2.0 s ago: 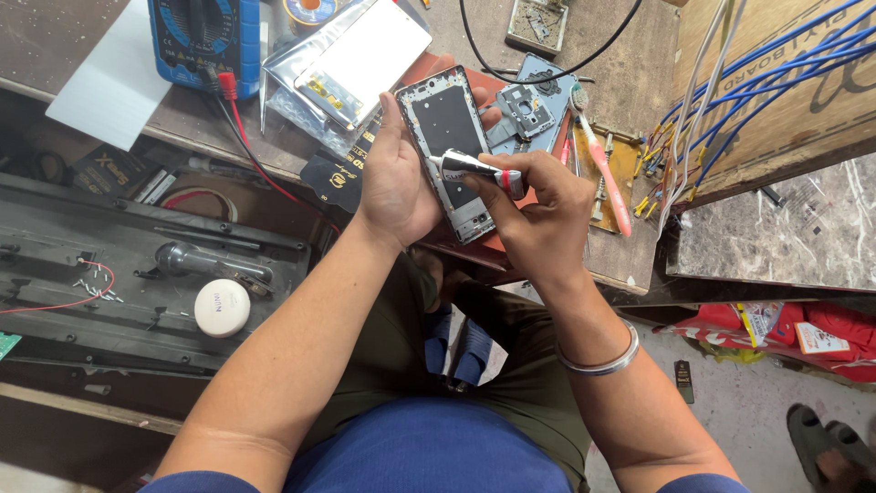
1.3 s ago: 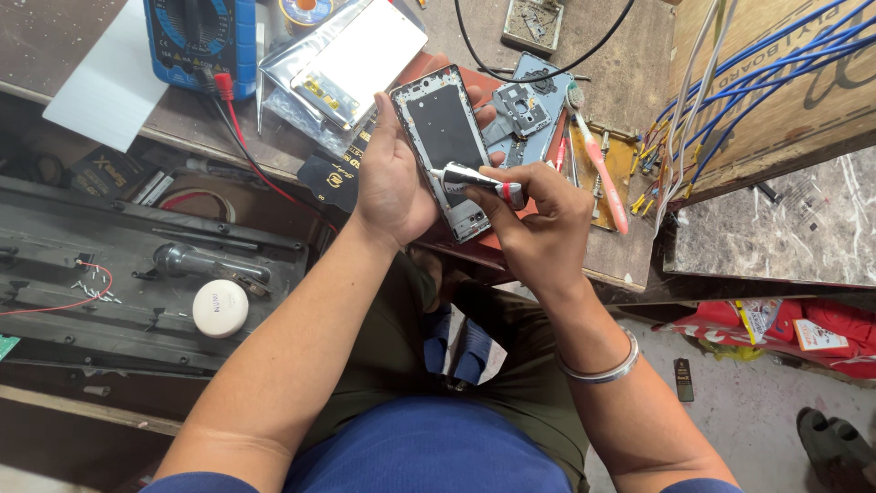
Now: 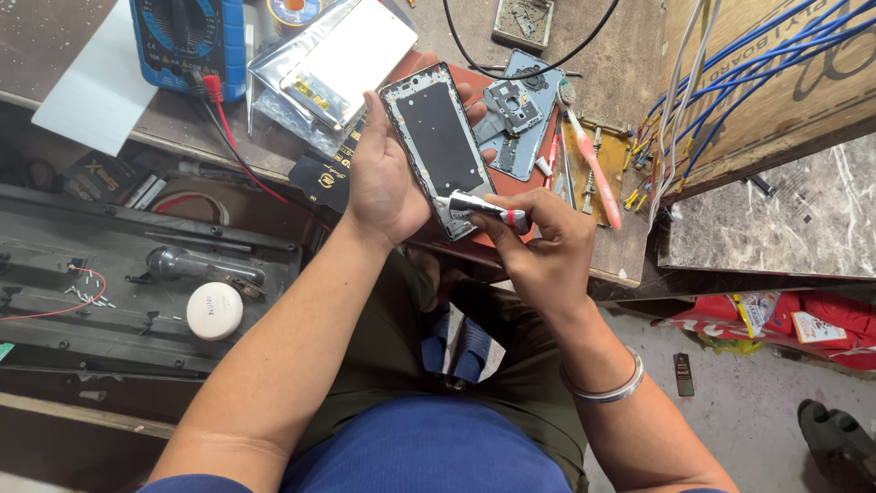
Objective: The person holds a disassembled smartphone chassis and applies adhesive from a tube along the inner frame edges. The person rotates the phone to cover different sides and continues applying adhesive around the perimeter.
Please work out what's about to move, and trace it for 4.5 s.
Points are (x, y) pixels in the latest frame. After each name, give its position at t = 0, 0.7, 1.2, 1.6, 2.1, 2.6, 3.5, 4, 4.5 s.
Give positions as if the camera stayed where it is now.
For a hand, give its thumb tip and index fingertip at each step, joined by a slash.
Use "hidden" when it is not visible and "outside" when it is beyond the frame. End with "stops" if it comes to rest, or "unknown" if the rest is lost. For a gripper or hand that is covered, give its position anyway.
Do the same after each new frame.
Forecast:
adhesive tube with red stripe: (485, 210) (492, 227) (495, 237) (521, 224) (567, 226) (551, 222) (541, 207) (538, 194) (535, 184)
right hand: (479, 217)/(489, 201) (486, 235)/(500, 221) (491, 242)/(501, 230) (513, 233)/(526, 220) (561, 234)/(581, 218) (545, 228)/(565, 211) (538, 213)/(556, 197) (533, 200)/(550, 184) (529, 189)/(546, 174)

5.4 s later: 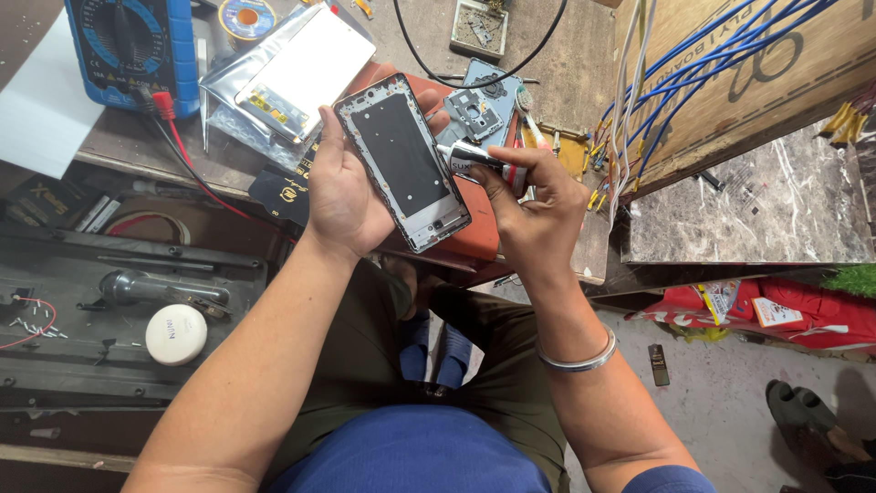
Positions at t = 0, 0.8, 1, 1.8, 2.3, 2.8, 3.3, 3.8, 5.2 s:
adhesive tube with red stripe: (483, 164) (474, 142) (474, 138) (471, 132) (471, 126) (467, 118) (464, 106) (461, 101) (476, 114)
left hand: (315, 103)/(392, 68) (318, 101)/(393, 64) (319, 101)/(397, 65) (320, 102)/(396, 67) (322, 102)/(401, 71) (321, 103)/(410, 84) (322, 102)/(405, 77) stops
right hand: (476, 169)/(493, 153) (470, 149)/(480, 131) (471, 145)/(482, 125) (467, 139)/(480, 118) (466, 132)/(479, 113) (460, 123)/(472, 102) (457, 111)/(470, 93) (453, 108)/(467, 86) (467, 126)/(488, 99)

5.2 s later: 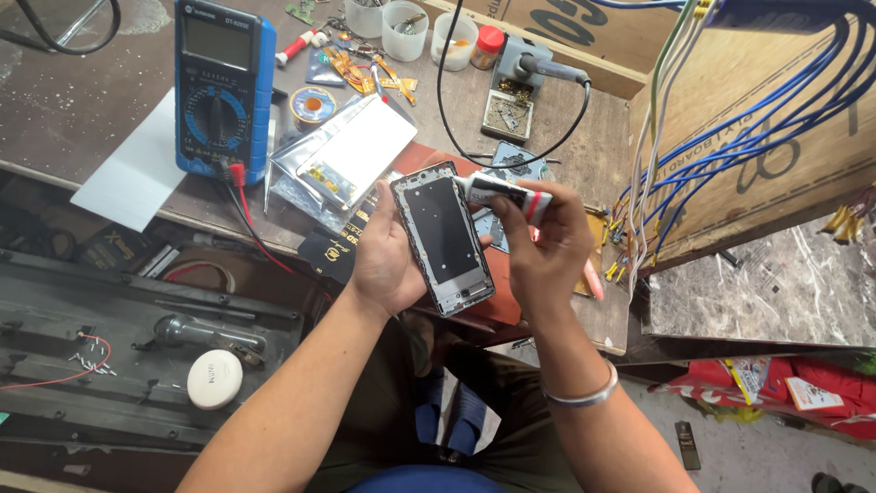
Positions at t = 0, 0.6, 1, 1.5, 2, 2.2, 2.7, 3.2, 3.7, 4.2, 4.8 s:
adhesive tube with red stripe: (506, 196) (495, 188) (492, 189) (488, 190) (482, 189) (483, 190) (479, 193) (474, 196) (469, 198) (464, 199) (458, 198)
right hand: (498, 205)/(518, 184) (487, 195)/(504, 174) (485, 196)/(500, 176) (483, 197)/(498, 179) (477, 196)/(495, 179) (477, 197)/(494, 180) (475, 201)/(492, 185) (470, 204)/(483, 186) (466, 206)/(480, 187) (461, 207)/(474, 189) (454, 206)/(467, 187)

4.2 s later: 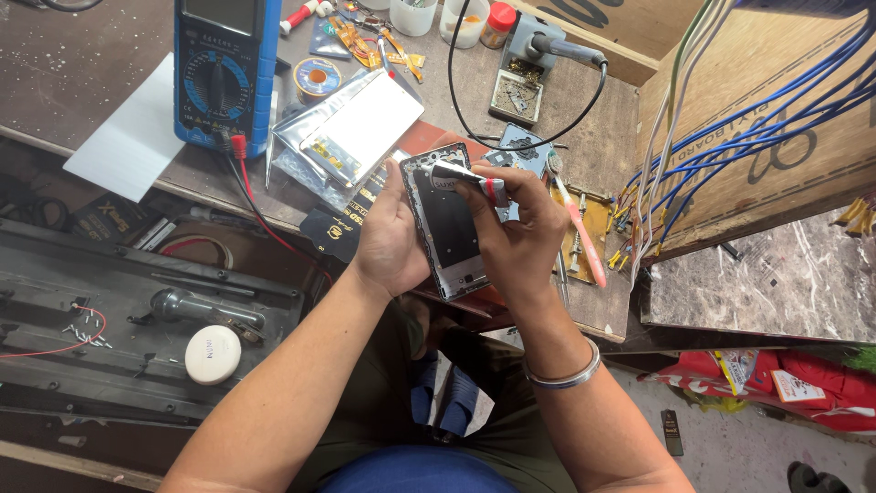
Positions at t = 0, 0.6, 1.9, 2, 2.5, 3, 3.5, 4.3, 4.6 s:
adhesive tube with red stripe: (467, 179) (462, 179) (486, 179) (474, 182) (465, 177) (467, 178) (479, 179) stops
right hand: (463, 188)/(477, 170) (456, 186)/(471, 167) (477, 186)/(498, 170) (467, 192)/(484, 173) (460, 186)/(477, 168) (462, 188)/(476, 167) (473, 186)/(489, 168) stops

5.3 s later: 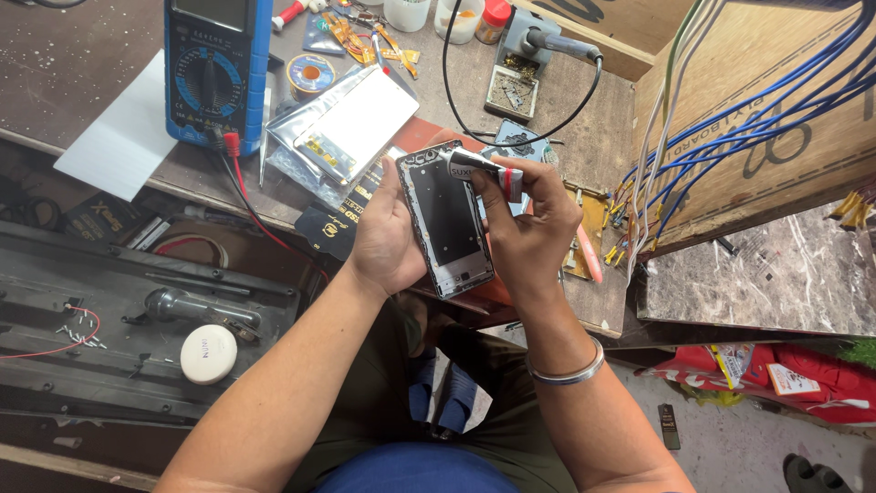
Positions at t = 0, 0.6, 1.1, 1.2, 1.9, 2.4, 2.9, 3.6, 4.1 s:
adhesive tube with red stripe: (483, 171) (503, 187) (592, 291) (602, 297) (585, 231) (574, 191) (494, 170) (504, 170) (502, 176)
left hand: (383, 156)/(450, 137) (382, 154)/(449, 135) (376, 153)/(446, 135) (374, 152)/(447, 136) (370, 153)/(442, 139) (377, 152)/(447, 134) (379, 152)/(460, 151) (379, 153)/(455, 145) (380, 153)/(457, 155)
right hand: (478, 177)/(496, 162) (494, 189)/(515, 176) (597, 243)/(578, 247) (598, 252)/(573, 250) outside (575, 196)/(594, 171) (490, 177)/(505, 169) (494, 176)/(511, 172) (497, 182)/(514, 178)

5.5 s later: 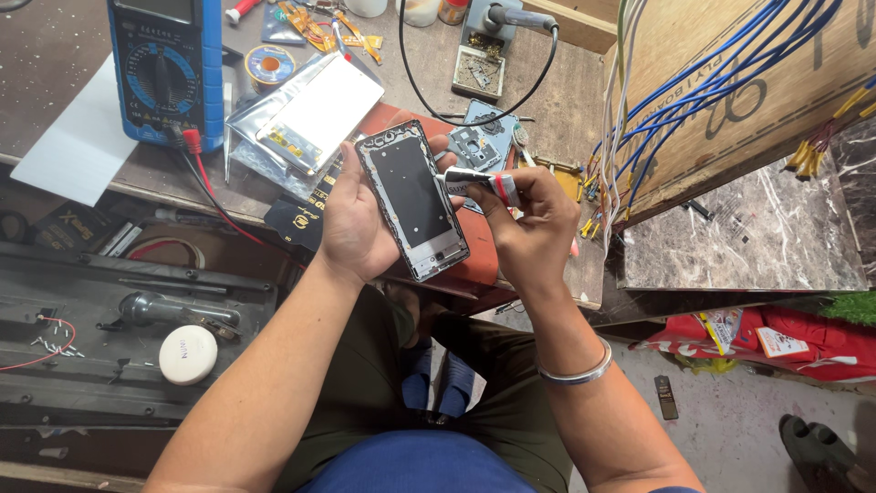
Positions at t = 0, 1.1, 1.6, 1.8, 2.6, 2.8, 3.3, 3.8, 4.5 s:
adhesive tube with red stripe: (479, 185) (492, 212) (520, 233) (522, 250) (540, 245) (514, 251) (448, 254) (445, 245) (434, 216)
right hand: (476, 190)/(493, 185) (488, 218)/(504, 214) (517, 238)/(541, 236) (516, 253)/(541, 252) (550, 249)/(560, 234) (511, 256)/(525, 238) (447, 261)/(456, 243) (443, 252)/(453, 234) (428, 220)/(441, 203)

